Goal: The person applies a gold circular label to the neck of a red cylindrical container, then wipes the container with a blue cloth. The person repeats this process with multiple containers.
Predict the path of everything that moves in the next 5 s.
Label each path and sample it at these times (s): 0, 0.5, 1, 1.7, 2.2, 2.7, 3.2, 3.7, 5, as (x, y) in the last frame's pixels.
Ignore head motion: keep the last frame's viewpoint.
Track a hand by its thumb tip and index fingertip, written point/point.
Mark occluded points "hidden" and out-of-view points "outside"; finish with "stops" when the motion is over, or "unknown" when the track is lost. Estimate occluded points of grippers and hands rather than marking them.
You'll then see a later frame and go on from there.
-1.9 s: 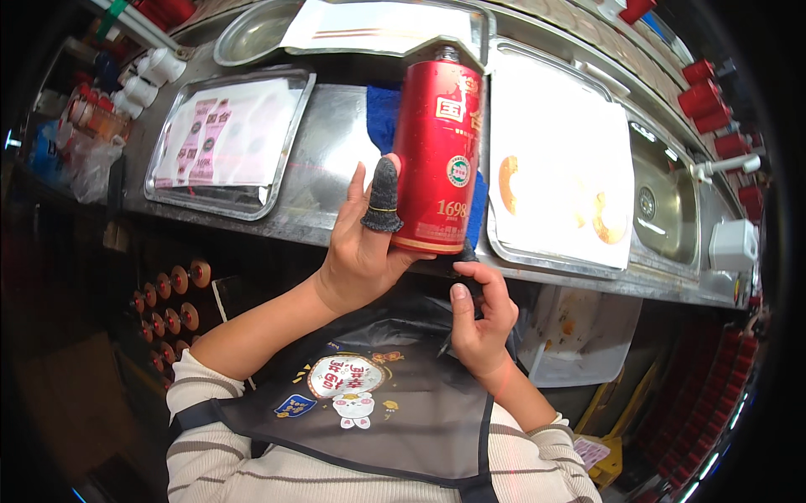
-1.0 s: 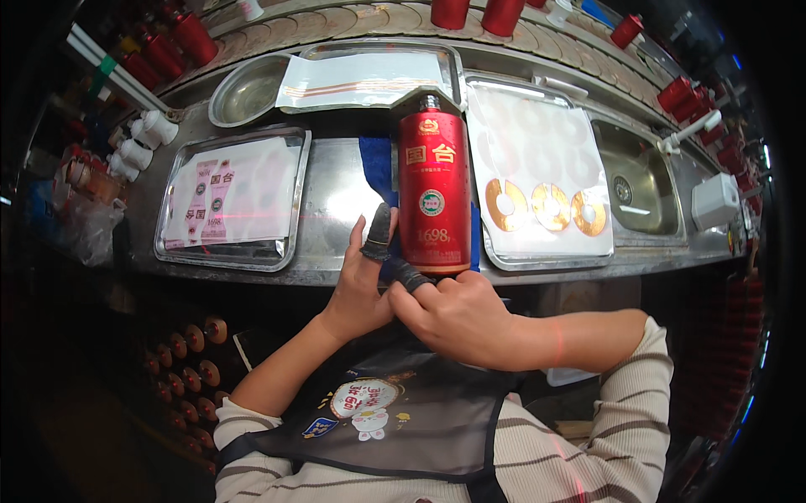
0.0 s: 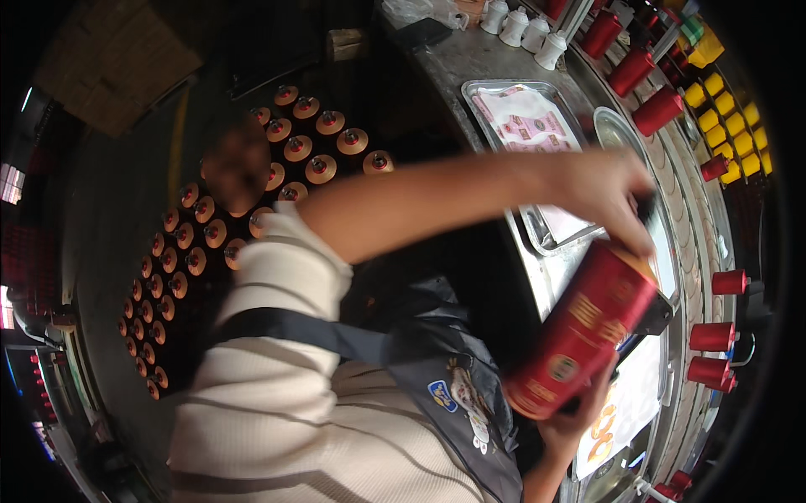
red bottle with printed gold lettering: (584, 327) (207, 286) (224, 284) hidden hidden hidden hidden hidden hidden
plain red bottle: hidden hidden hidden (702, 146) (695, 182) (680, 230) (651, 289) (657, 298) (671, 297)
left hand: (638, 258)/(624, 230) (201, 277)/(186, 281) (223, 281)/(215, 276) (563, 131)/(566, 99) unknown
right hand: (527, 387)/(603, 347) (459, 290)/(497, 213) (512, 312)/(544, 265) (583, 360)/(614, 322) (606, 402)/(621, 400) (614, 320)/(654, 301) (578, 286)/(637, 286) (563, 313)/(628, 305) (609, 304)/(649, 277)

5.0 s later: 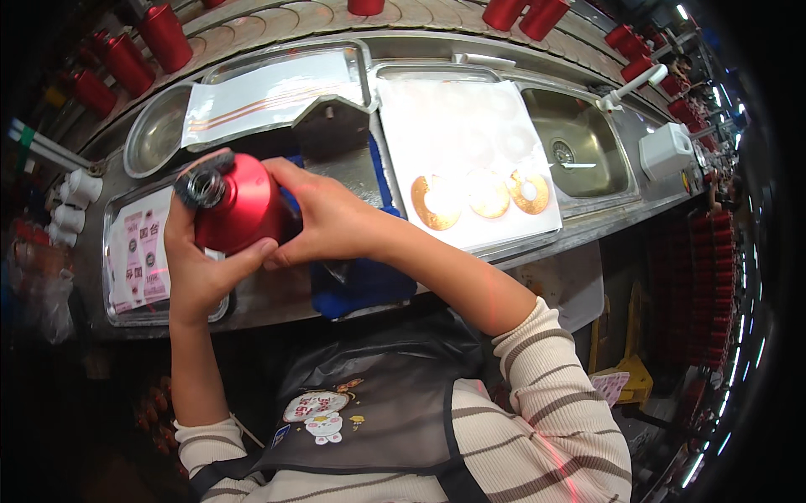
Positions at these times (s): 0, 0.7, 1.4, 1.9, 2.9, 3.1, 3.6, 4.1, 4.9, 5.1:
plain red bottle: (239, 205) (255, 201) (252, 209) (243, 210) (244, 211) (243, 212) (237, 211) (234, 220) (238, 227) (238, 227)
gold ring label: (530, 191) (530, 191) (530, 191) (530, 191) (533, 184) (532, 183) (509, 159) (445, 135) (298, 250) (243, 329)
dark blue scraper card: hidden (572, 184) (564, 222) (564, 219) (558, 220) (556, 221) (550, 197) (493, 159) (461, 279) (435, 344)
left hand: (268, 246)/(222, 158) (262, 249)/(201, 176) (256, 246)/(200, 174) (267, 236)/(214, 168) (270, 236)/(215, 169) (271, 235)/(215, 168) (273, 236)/(214, 167) (281, 270)/(197, 178) (252, 291)/(211, 261) (302, 307)/(323, 281)
right hand: (276, 262)/(260, 170) (559, 151)/(562, 155) (548, 182)/(555, 184) (550, 183)/(557, 182) (557, 183)/(563, 184) (559, 183)/(565, 184) (530, 144)/(531, 136) (473, 128)/(476, 128) (397, 200)/(391, 183) (359, 262)/(358, 236)

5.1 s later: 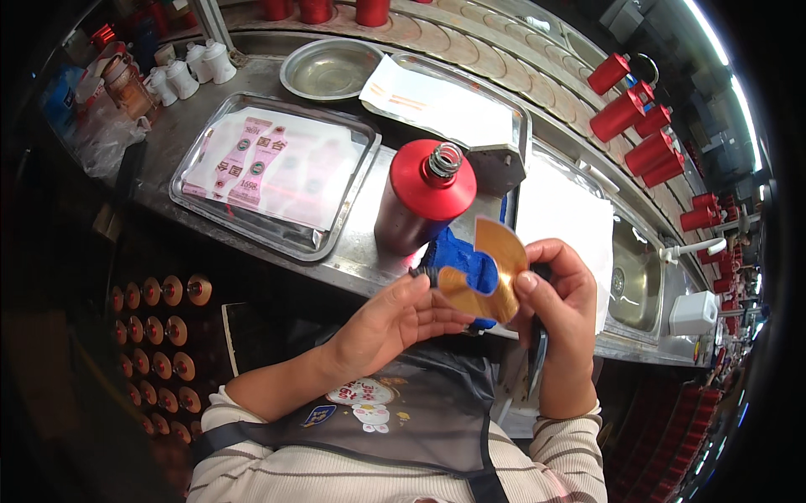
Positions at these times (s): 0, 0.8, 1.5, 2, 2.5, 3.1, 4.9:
gold ring label: (489, 274) (446, 180) (436, 177) (435, 182) (435, 182) (436, 178) (428, 186)
dark blue scraper card: (538, 356) (508, 220) (481, 260) (479, 264) (479, 262) (479, 263) hidden
left hand: (437, 288)/(452, 278) (409, 193)/(376, 157) (420, 204)/(405, 147) (418, 204)/(402, 147) (423, 204)/(404, 146) (431, 206)/(410, 147) (422, 255)/(396, 204)
right hand: (520, 275)/(518, 258) (488, 153)/(476, 127) (465, 200)/(490, 144) (462, 199)/(480, 147) (460, 200)/(477, 146) (456, 197)/(476, 142) (443, 196)/(463, 140)

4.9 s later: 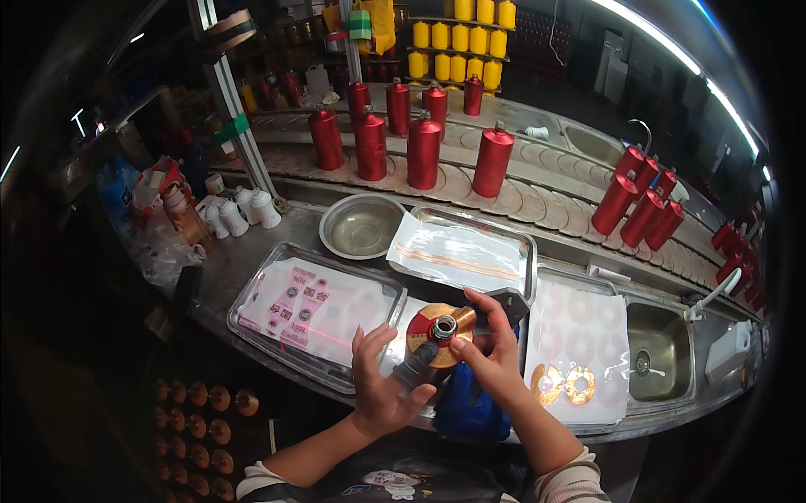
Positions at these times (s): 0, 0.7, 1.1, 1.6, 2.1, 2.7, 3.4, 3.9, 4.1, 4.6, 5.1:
plain red bottle: (437, 342) (435, 342) (439, 345) (438, 354) stops
gold ring label: (440, 336) (437, 332) (442, 338) (441, 346) (442, 343) (436, 340) (432, 354) stops
dark blue scraper card: hidden (478, 379) (485, 375) (484, 388) (473, 401) (471, 404) (475, 401) (470, 411) stops
left hand: (437, 389)/(417, 350) (450, 366)/(409, 317) (445, 381)/(434, 305) (450, 386)/(430, 309) (437, 354)/(437, 308) (445, 366)/(423, 309) (411, 401)/(434, 312) (431, 364)/(435, 318) stops
right hand: (453, 342)/(468, 292) (457, 325)/(457, 284) (463, 324)/(468, 274) (463, 337)/(476, 287) (450, 357)/(475, 299) (453, 347)/(472, 297) (472, 348)/(481, 311) (452, 362)/(459, 325) (449, 365)/(456, 327) (455, 347)/(455, 325) (441, 373)/(457, 329)

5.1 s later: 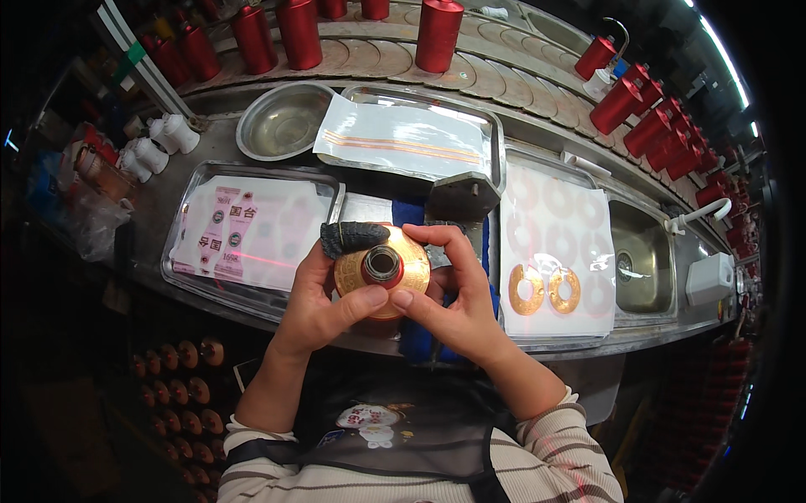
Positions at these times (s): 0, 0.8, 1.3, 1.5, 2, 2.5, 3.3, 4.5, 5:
plain red bottle: (382, 277) (381, 276) (384, 277) (379, 280) (396, 271) (393, 276) (390, 277) (395, 267) (401, 256)
gold ring label: (382, 272) (383, 271) (385, 273) (382, 275) (402, 264) (402, 268) (398, 267) (398, 262) (405, 250)
dark blue scraper card: (436, 346) (440, 332) (448, 342) (458, 326) (479, 290) (496, 258) (472, 253) (400, 342) (412, 309)
left hand: (381, 295)/(377, 231) (384, 293)/(378, 231) (383, 294)/(379, 233) (383, 296)/(379, 233) (403, 287)/(399, 235) (418, 319)/(393, 231) (411, 313)/(388, 234) (418, 305)/(373, 230) (424, 285)/(379, 233)
right hand: (394, 297)/(409, 235) (408, 262)/(407, 231) (410, 283)/(413, 231) (408, 279)/(410, 237) (432, 249)/(430, 229) (507, 241)/(492, 231) (464, 244)/(471, 216) (415, 349)/(393, 355) (416, 323)/(408, 327)

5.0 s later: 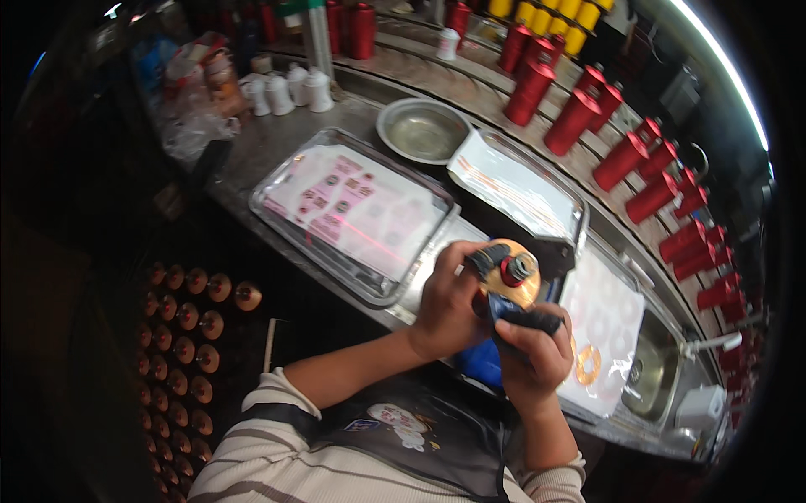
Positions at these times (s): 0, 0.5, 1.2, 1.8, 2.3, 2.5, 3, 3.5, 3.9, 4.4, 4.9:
plain red bottle: (505, 277) (501, 285) (503, 277) (504, 281) (502, 288) (500, 297) (499, 289) (505, 282) (505, 268) (504, 263) (500, 268)
gold ring label: (510, 273) (512, 278) (507, 275) (506, 278) (507, 287) (505, 296) (504, 289) (508, 280) (512, 263) (508, 257) (502, 265)
dark blue scraper card: (508, 317) (533, 319) (519, 312) (467, 329) (558, 271) (533, 238) (542, 227) (562, 273) (527, 324) (558, 325) hidden
left hand: (509, 307)/(500, 251) (498, 326)/(518, 254) (503, 321)/(497, 240) (504, 322)/(494, 261) (492, 330)/(508, 247) (479, 337)/(507, 264) (486, 333)/(503, 252) (499, 323)/(505, 242) (512, 309)/(495, 229) (511, 307)/(492, 230) (500, 311)/(496, 236)
right hand: (501, 331)/(505, 327) (523, 321)/(535, 315) (510, 320)/(522, 307) (473, 339)/(467, 317) (546, 264)/(555, 253) (525, 236)/(535, 223) (529, 222)/(542, 219) (547, 279)/(559, 265) (523, 330)/(528, 308) (552, 323)/(552, 327) (533, 296)/(537, 281)

